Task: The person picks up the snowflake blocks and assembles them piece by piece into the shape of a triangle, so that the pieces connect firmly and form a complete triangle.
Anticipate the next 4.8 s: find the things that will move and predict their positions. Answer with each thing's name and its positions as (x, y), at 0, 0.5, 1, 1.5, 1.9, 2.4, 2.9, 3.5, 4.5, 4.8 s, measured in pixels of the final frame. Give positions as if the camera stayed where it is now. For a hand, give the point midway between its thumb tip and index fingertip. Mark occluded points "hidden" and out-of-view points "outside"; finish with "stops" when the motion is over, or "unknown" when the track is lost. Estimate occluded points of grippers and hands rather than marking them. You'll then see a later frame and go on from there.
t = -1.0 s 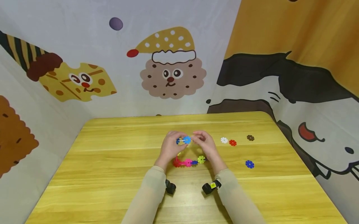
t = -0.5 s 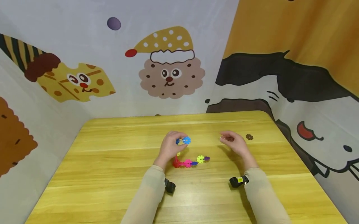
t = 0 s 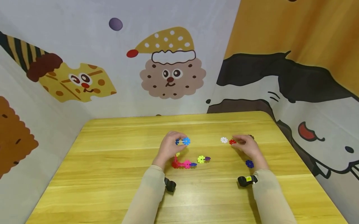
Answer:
red snowflake block: (232, 142) (232, 143) (233, 143) (208, 141) (193, 142) (191, 142) (192, 141) (192, 141) (193, 143) (192, 145)
left hand: (188, 142) (186, 142) (184, 143) (184, 143) (185, 142) (185, 142) (186, 142) (187, 142) (185, 147) (189, 155)
right hand: (235, 141) (235, 143) (235, 143) (212, 141) (197, 142) (193, 143) (193, 143) (194, 143) (195, 143) (196, 145)

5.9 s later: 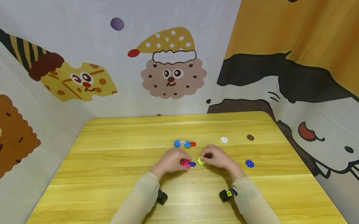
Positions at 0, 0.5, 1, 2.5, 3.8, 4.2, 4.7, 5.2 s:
white snowflake block: (224, 139) (224, 139) (224, 139) (224, 139) (224, 140) (213, 142) (197, 142) (195, 141)
left hand: (191, 166) (191, 166) (192, 165) (192, 142) (191, 145) stops
right hand: (202, 161) (201, 161) (199, 161) (232, 141) (225, 140) (214, 141) (198, 142) (197, 141)

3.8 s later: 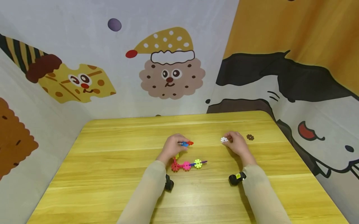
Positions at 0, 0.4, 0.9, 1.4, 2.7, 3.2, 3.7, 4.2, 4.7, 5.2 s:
white snowflake block: (224, 140) (212, 143) (196, 143) stops
brown snowflake block: (250, 137) (250, 137) (250, 137) (250, 137) (250, 137) (250, 137) (250, 137) (249, 139) (246, 141) (226, 141)
right hand: (225, 140) (214, 141) (198, 142) (196, 141) (231, 133) (250, 135) (253, 136) (252, 139) (249, 140) (230, 142)

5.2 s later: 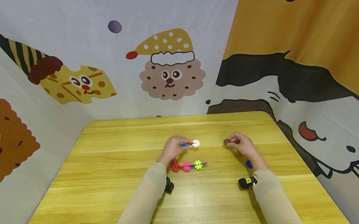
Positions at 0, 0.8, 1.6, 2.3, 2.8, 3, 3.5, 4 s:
white snowflake block: (196, 143) (196, 143) (196, 144) (195, 142) (193, 142) (192, 144) (191, 144) (187, 144)
brown snowflake block: (227, 142) (204, 143) (203, 143) (202, 142) (199, 141) (198, 141) (195, 142) (192, 141)
left hand: (190, 146) (190, 145) (190, 145) (190, 144) (196, 140) (197, 142) (195, 144) (192, 142)
right hand: (230, 142) (206, 144) (203, 145) (202, 143) (200, 142) (200, 142) (229, 144) (247, 161)

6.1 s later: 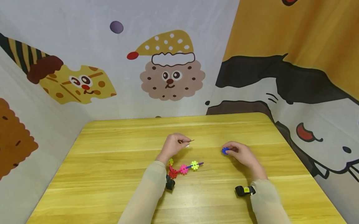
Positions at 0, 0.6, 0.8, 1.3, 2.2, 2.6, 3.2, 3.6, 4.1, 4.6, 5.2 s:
white snowflake block: (187, 145) (186, 145) (187, 145) (186, 145) (184, 144) (182, 143) (179, 142) (177, 141) (178, 141) stops
brown snowflake block: (191, 141) (191, 140) (191, 141) (190, 141) (187, 139) (185, 138) (181, 137) (180, 135) (180, 136) hidden hidden
dark blue snowflake block: (225, 151) (200, 139) (197, 140) (195, 140) (192, 138) (190, 135) (185, 134) (183, 132) (184, 132) (185, 131) (187, 133)
lime and purple snowflake block pair: (196, 165) (195, 165) (195, 165) (196, 165) (195, 163) (194, 160) (191, 157) (190, 154) (188, 149) (188, 144) (188, 145)
left hand: (191, 143) (190, 143) (191, 143) (191, 143) (187, 142) (185, 140) (182, 138) (180, 137) (181, 137) (182, 136) (184, 138)
right hand: (226, 150) (202, 138) (199, 138) (197, 137) (202, 163) (199, 157) (194, 152) (192, 148) (190, 143) (188, 137) (188, 138)

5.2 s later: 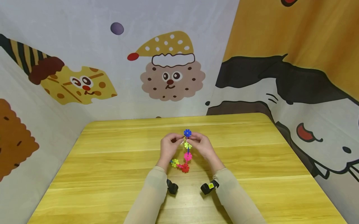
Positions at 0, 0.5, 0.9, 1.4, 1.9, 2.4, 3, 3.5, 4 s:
multicolored snowflake block chain: (175, 163) (175, 163) (175, 163) (175, 164) (176, 165) (178, 165) (182, 168) stops
left hand: (184, 139) (185, 138) (185, 130) (185, 132) (187, 133) (186, 134) (185, 133) (182, 134) (180, 134)
right hand: (188, 138) (190, 136) (188, 136) (187, 137) (188, 138) (188, 138) (189, 138) (197, 146) (191, 155)

